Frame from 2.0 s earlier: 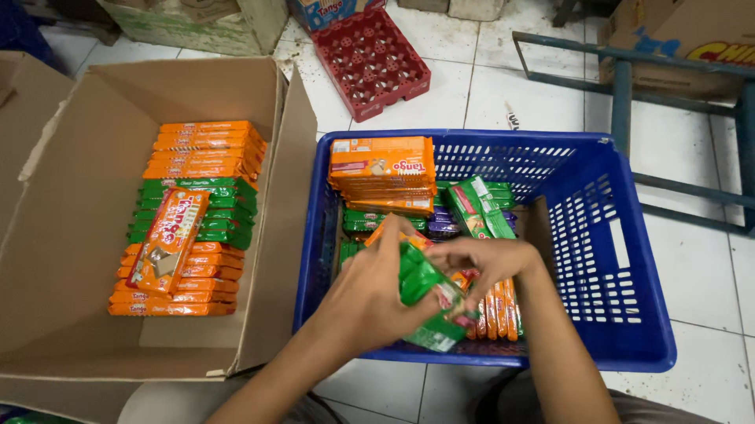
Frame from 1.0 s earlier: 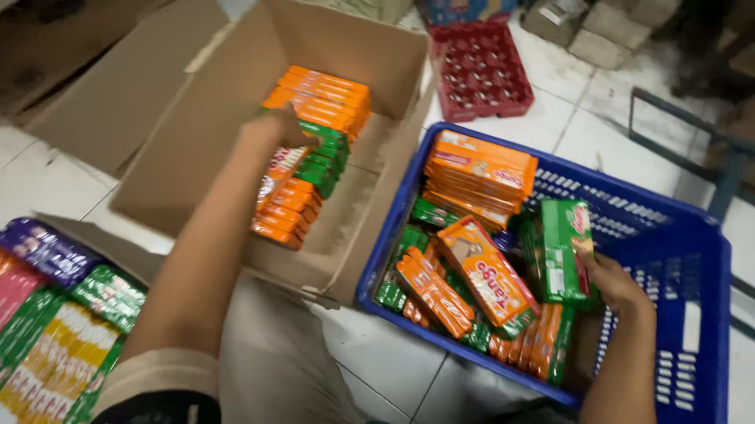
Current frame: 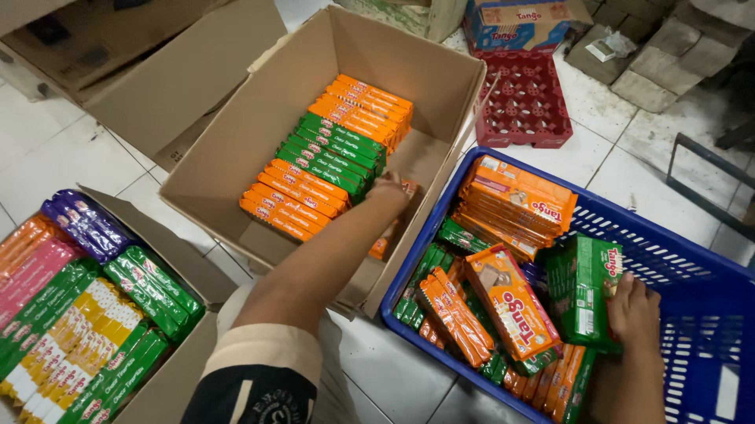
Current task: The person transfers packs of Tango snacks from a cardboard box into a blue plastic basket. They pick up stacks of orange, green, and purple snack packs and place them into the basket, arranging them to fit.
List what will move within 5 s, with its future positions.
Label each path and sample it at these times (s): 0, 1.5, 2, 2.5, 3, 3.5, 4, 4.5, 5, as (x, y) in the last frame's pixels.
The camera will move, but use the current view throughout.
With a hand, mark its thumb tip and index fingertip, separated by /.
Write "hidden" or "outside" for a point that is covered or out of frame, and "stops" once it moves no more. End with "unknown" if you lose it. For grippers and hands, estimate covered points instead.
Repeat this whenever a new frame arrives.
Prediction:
stack of green Tango packs: (586, 291) (621, 277) stops
stack of green Tango packs: (323, 167) (353, 170) (591, 248) (528, 318) (512, 302) (520, 306) stops
stack of orange Tango packs: (303, 188) (303, 188) (303, 188) (303, 188) (303, 188) (303, 188) (315, 194) (416, 103) (672, 321)
left hand: (402, 202)/(388, 172) (368, 139)/(364, 138) (536, 238)/(561, 247) (511, 308)/(515, 258) (344, 181)/(339, 153) (340, 225)/(346, 183) (316, 214)/(353, 205) (369, 124)/(353, 51) (635, 294)/(602, 226)
right hand: (628, 279)/(623, 281) (667, 274)/(667, 273) (696, 280)/(598, 227) (558, 276)/(555, 261) (552, 277)/(559, 271) (553, 283)/(574, 239) (584, 261)/(609, 233) (657, 259)/(676, 248) (729, 363)/(610, 275)

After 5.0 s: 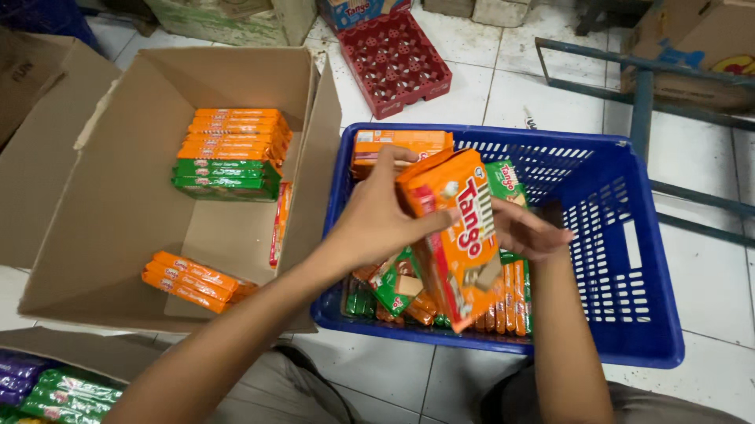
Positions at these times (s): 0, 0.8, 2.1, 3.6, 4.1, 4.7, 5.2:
stack of orange Tango packs: (454, 236) (505, 188) (506, 191) (511, 186) stops
stack of orange Tango packs: (195, 283) (214, 291) (227, 232) (470, 266) (471, 289) (455, 276) (447, 275)
left hand: (451, 218)/(418, 168) (204, 299)/(224, 252) (233, 234)/(228, 211) (254, 148)/(227, 122) (253, 182)/(254, 146) (245, 179)/(257, 144) (247, 192)/(258, 150)
right hand: (569, 237)/(471, 201) (514, 191)/(516, 182) (534, 162)/(545, 147) (484, 251)/(488, 241) (494, 281)/(497, 276) (469, 265)/(502, 253) (455, 266)/(502, 256)

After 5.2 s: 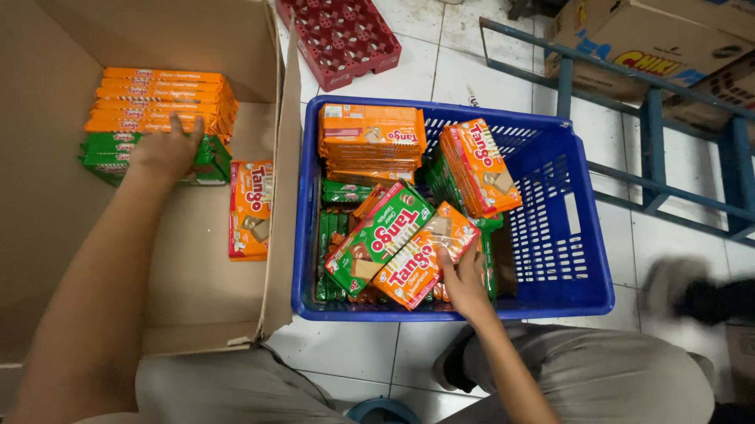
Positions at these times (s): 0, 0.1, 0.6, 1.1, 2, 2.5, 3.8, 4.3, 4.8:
stack of green Tango packs: (153, 159) (157, 160) (148, 162) (174, 155) (471, 275) (562, 248) (492, 264) (489, 265) (479, 269)
stack of orange Tango packs: (157, 115) (157, 115) (157, 115) (157, 115) (157, 115) (157, 115) (156, 133) (174, 110) (411, 224)
left hand: (187, 174)/(198, 122) (195, 161)/(199, 117) (218, 164)/(222, 155) (170, 173)/(188, 135) (494, 257)/(449, 184) (341, 126)/(317, 101) (193, 133)/(200, 113) (189, 118)/(175, 88) (393, 184)/(386, 147)
right hand: (441, 245)/(478, 232) (449, 247)/(475, 229) (458, 244)/(480, 237) (463, 245)/(482, 237) (484, 301)/(484, 239) (571, 245)/(583, 246) (500, 253)/(499, 253) (506, 245)/(498, 269) (493, 245)/(516, 270)

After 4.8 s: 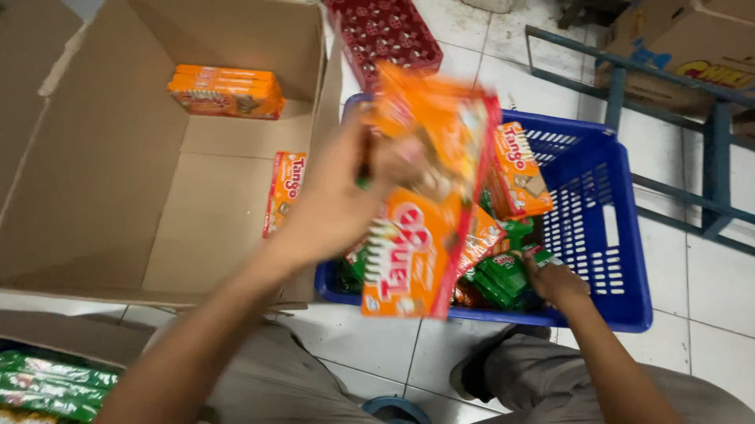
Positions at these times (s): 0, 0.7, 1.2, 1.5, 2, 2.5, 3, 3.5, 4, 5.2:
stack of green Tango packs: (507, 276) (513, 286) (519, 271) (521, 269) (512, 282) (520, 281) (525, 287) stops
stack of orange Tango packs: (425, 194) (415, 220) (408, 223) (407, 226) (390, 234) stops
stack of orange Tango packs: (226, 92) (226, 92) (226, 92) (226, 92) (226, 92) (226, 92) (224, 92) (246, 76) (439, 84) (662, 185)
left hand: (409, 154)/(409, 126) (437, 179)/(428, 169) (423, 181)/(403, 171) (425, 186)/(402, 170) (426, 207)/(401, 182) (233, 98)/(216, 70) (253, 88)/(256, 73) (254, 96)/(235, 84) (431, 182)/(457, 173) (465, 284)/(482, 242)
right hand: (521, 249)/(545, 278) (524, 255)/(533, 273) (495, 264)/(528, 256) (509, 280)/(528, 257) (503, 291)/(528, 291) (517, 275)/(546, 292) (533, 260)/(562, 250) (572, 251)/(598, 228) (686, 239)/(718, 200) (623, 202)/(643, 156)

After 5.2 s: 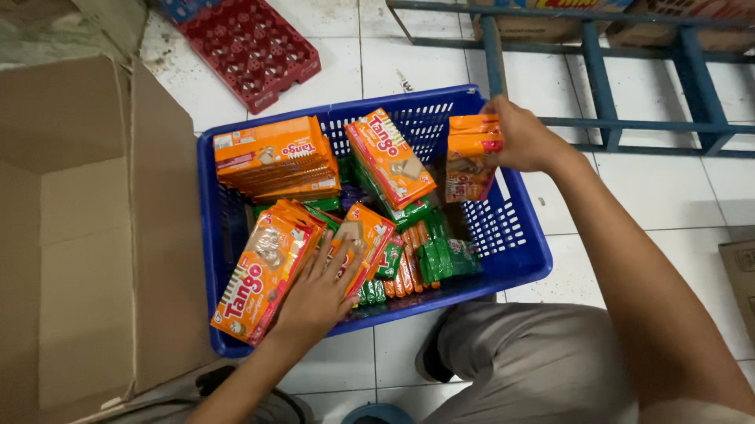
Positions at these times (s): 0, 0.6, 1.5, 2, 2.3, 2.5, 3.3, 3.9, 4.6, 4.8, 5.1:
stack of orange Tango packs: (389, 159) (389, 159) (389, 159) (389, 159) (389, 159) (386, 156) (432, 114) (441, 165) (439, 181) stops
stack of orange Tango packs: (472, 155) (434, 137) (424, 143) (432, 141) stops
right hand: (478, 166)/(482, 115) (458, 151)/(439, 128) (443, 150)/(434, 131) (450, 151)/(439, 124) (378, 183)/(415, 184) (384, 199)/(412, 132) (449, 124)/(451, 74) (450, 192)/(444, 156) (439, 182)/(431, 169) (443, 180)/(426, 162) (451, 188)/(434, 144)

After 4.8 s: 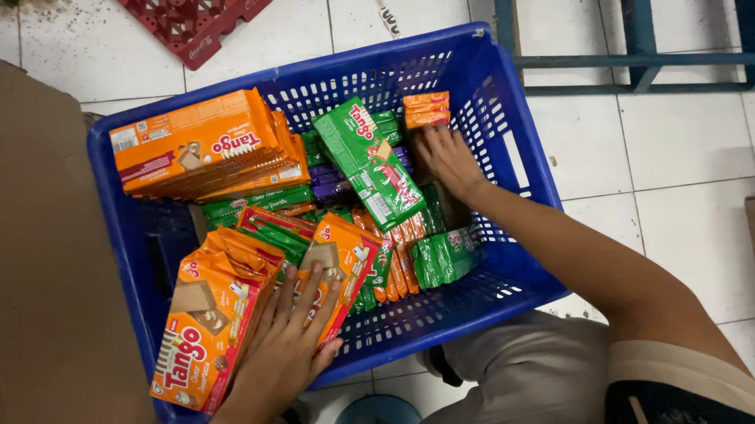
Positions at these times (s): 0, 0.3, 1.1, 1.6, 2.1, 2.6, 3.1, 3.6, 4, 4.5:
stack of green Tango packs: (446, 257) (446, 257) (446, 257) (446, 257) (446, 257) (446, 257) (446, 257) (446, 257) (435, 247) (470, 226)
stack of orange Tango packs: (426, 110) (425, 119) (422, 121) (422, 127) (424, 118) stops
right hand: (440, 155)/(417, 133) (450, 163)/(427, 109) (429, 144)/(417, 101) (434, 146)/(413, 104) (431, 135)/(433, 88) (410, 171)/(457, 121) (411, 157)/(450, 105) (448, 232)/(452, 196) (451, 280)/(425, 227) (494, 247)/(457, 192)

